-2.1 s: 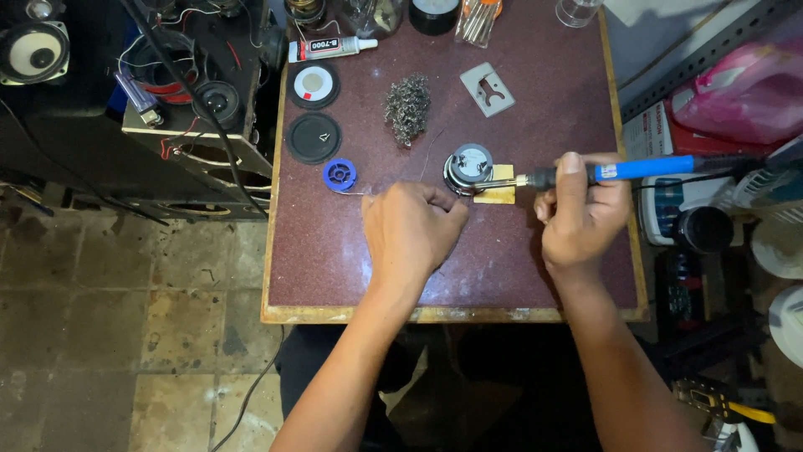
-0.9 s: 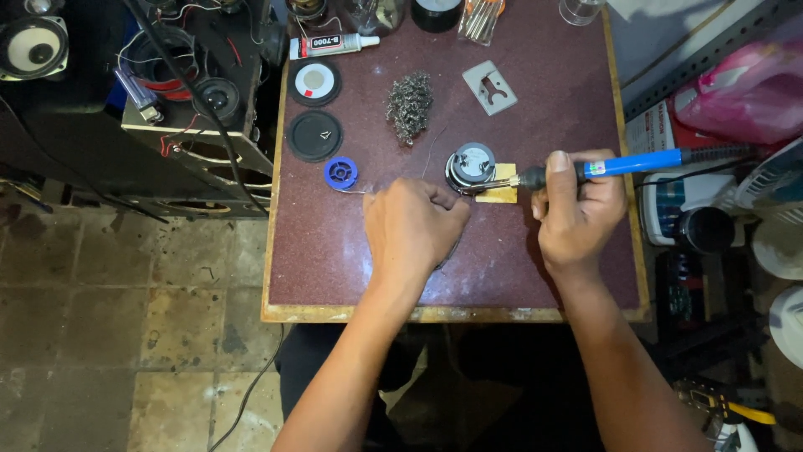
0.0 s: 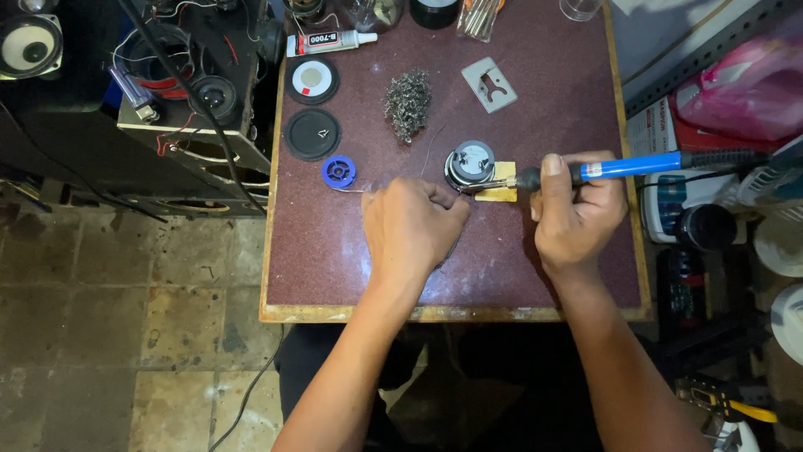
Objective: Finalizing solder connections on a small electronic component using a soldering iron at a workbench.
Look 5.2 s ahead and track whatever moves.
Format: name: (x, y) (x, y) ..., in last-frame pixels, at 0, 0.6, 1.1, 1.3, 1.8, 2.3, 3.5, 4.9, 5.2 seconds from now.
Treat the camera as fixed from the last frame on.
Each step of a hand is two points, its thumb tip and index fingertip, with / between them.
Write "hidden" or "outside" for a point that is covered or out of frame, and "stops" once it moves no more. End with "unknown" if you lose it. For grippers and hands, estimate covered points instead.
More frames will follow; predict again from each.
blue-handled soldering iron: (596, 169) (612, 170) (609, 170) (611, 171) (614, 171) (612, 172) (628, 166) (558, 181) (552, 178)
left hand: (464, 205)/(457, 211) (463, 206)/(457, 212) (466, 205)/(457, 210) (464, 204)/(456, 210) (467, 207)/(458, 207) (463, 205)/(460, 206) (462, 199)/(465, 200) (489, 192)/(488, 192) (489, 192)/(488, 194)
right hand: (556, 154)/(546, 166) (583, 154)/(567, 167) (577, 152)/(561, 167) (578, 151)/(562, 167) (582, 151)/(565, 167) (576, 153)/(563, 168) (623, 152)/(607, 150) (513, 176)/(533, 145) (508, 175)/(529, 147)

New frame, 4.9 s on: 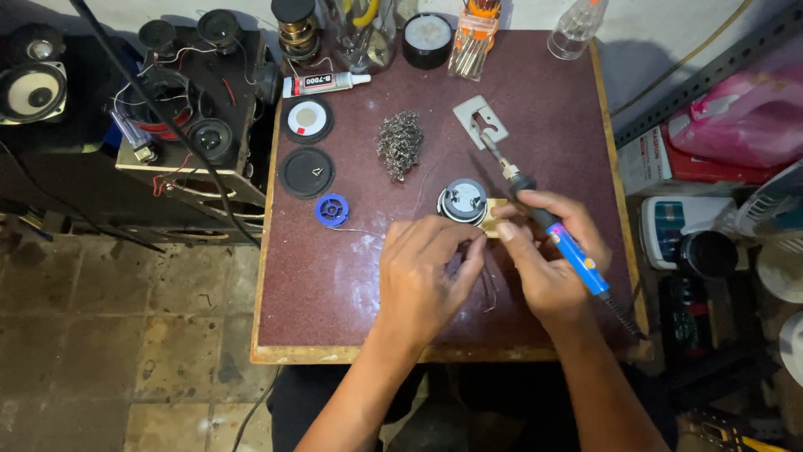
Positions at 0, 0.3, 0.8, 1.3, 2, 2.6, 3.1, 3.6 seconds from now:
blue-handled soldering iron: (550, 226) (544, 223) (571, 225) (612, 214) (621, 223) (613, 228) (616, 239) (589, 226)
short black wire: (489, 284) (487, 284) (469, 276) (480, 288) (462, 276) stops
left hand: (481, 237)/(480, 238) (481, 236)/(480, 239) (471, 234)/(465, 228) (493, 257)/(492, 233) (456, 254)/(454, 247) (433, 244)/(434, 239) (446, 250)/(437, 237) (454, 254)/(447, 242)
right hand: (504, 220)/(524, 190) (500, 219)/(520, 192) (544, 210)/(550, 185) (606, 205)/(601, 175) (615, 210)/(600, 178) (606, 213)/(594, 181) (609, 223)/(602, 189) (575, 211)/(561, 186)

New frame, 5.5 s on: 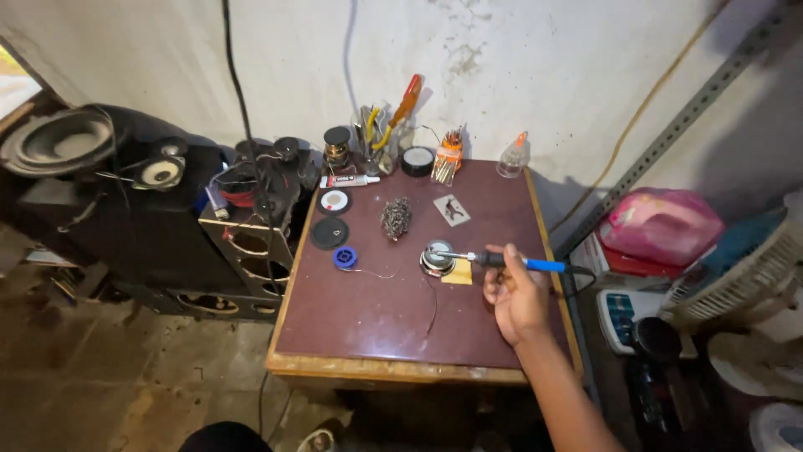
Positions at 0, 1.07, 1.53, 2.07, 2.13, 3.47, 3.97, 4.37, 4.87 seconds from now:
blue-handled soldering iron: (512, 261) (525, 307) (525, 276) (518, 262) (518, 265) (522, 274) stops
right hand: (510, 247)/(488, 249) (521, 293)/(500, 299) (524, 267)/(502, 269) (509, 252)/(503, 248) (510, 253)/(503, 251) (510, 263)/(502, 264) stops

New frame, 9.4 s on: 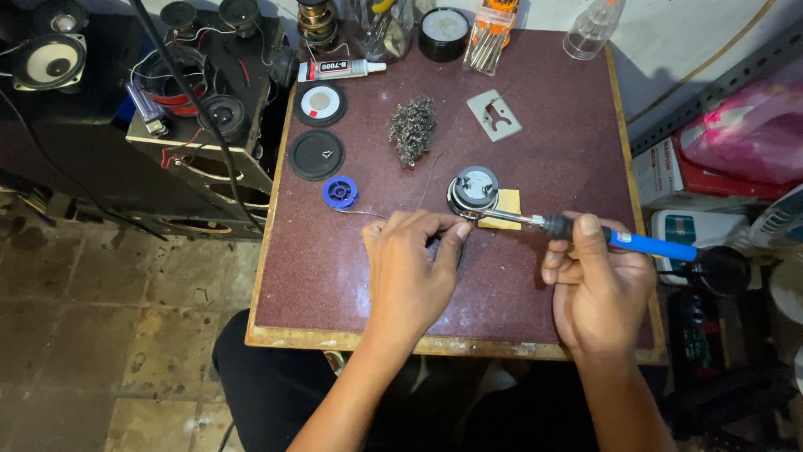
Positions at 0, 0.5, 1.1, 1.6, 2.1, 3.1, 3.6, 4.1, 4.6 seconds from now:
blue-handled soldering iron: (601, 235) (599, 235) (600, 235) (610, 236) (612, 237) (618, 238) stops
thin piece of solder wire: (430, 178) (430, 178) (430, 178) (430, 178) (430, 178) hidden hidden (429, 159) (402, 156)
left hand: (464, 230)/(467, 231) (463, 229)/(467, 231) (464, 230)/(467, 232) (416, 237)/(423, 222) (390, 213)/(386, 203) (430, 161)/(414, 174) (404, 168)/(416, 167) (412, 173)/(405, 167) (393, 181)/(396, 175)
right hand: (585, 218)/(568, 216) (581, 220)/(566, 217) (582, 219)/(567, 217) (602, 219)/(577, 219) (605, 217)/(581, 218) (611, 218)/(585, 219) stops

